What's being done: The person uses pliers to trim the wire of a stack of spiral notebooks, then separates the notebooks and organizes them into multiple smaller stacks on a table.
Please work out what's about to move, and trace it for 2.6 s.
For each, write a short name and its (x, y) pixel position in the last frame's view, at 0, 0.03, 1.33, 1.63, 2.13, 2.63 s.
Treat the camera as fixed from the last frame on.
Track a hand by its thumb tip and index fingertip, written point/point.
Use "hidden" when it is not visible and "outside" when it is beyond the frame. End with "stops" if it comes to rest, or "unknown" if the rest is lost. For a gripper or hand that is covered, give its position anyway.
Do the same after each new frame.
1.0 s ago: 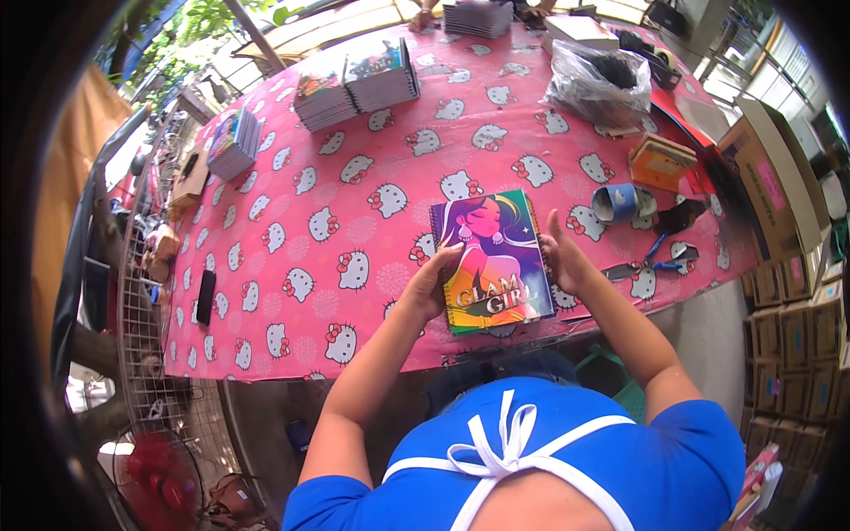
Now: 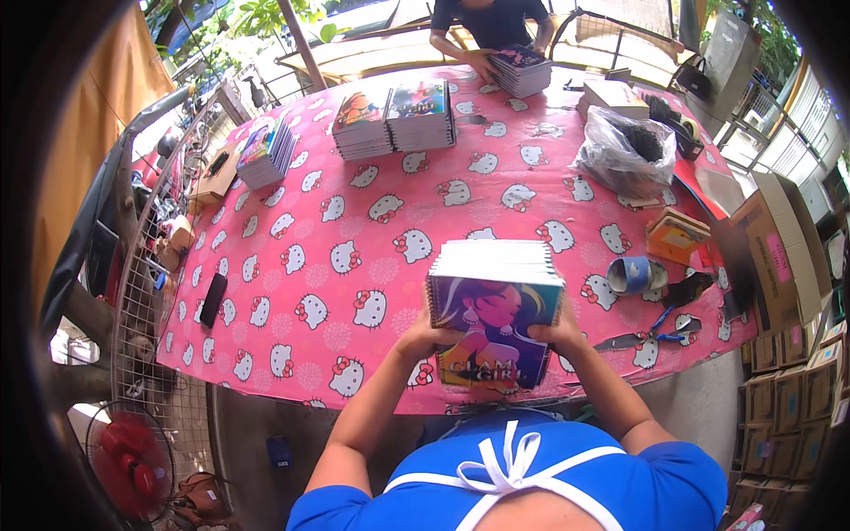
stack of Glam Girl spiral notebooks: (494, 319) (495, 311) (508, 98) (495, 110) (479, 106) (492, 101)
left hand: (459, 338)/(453, 284) (459, 339)/(449, 278) (496, 91)/(499, 100) (486, 95)/(480, 100) (425, 118)/(411, 112) (426, 275)/(422, 268)
right hand: (528, 333)/(541, 266) (526, 338)/(542, 266) (532, 99)/(521, 105) (515, 96)/(508, 103) (493, 93)/(496, 104) (598, 172)/(592, 155)

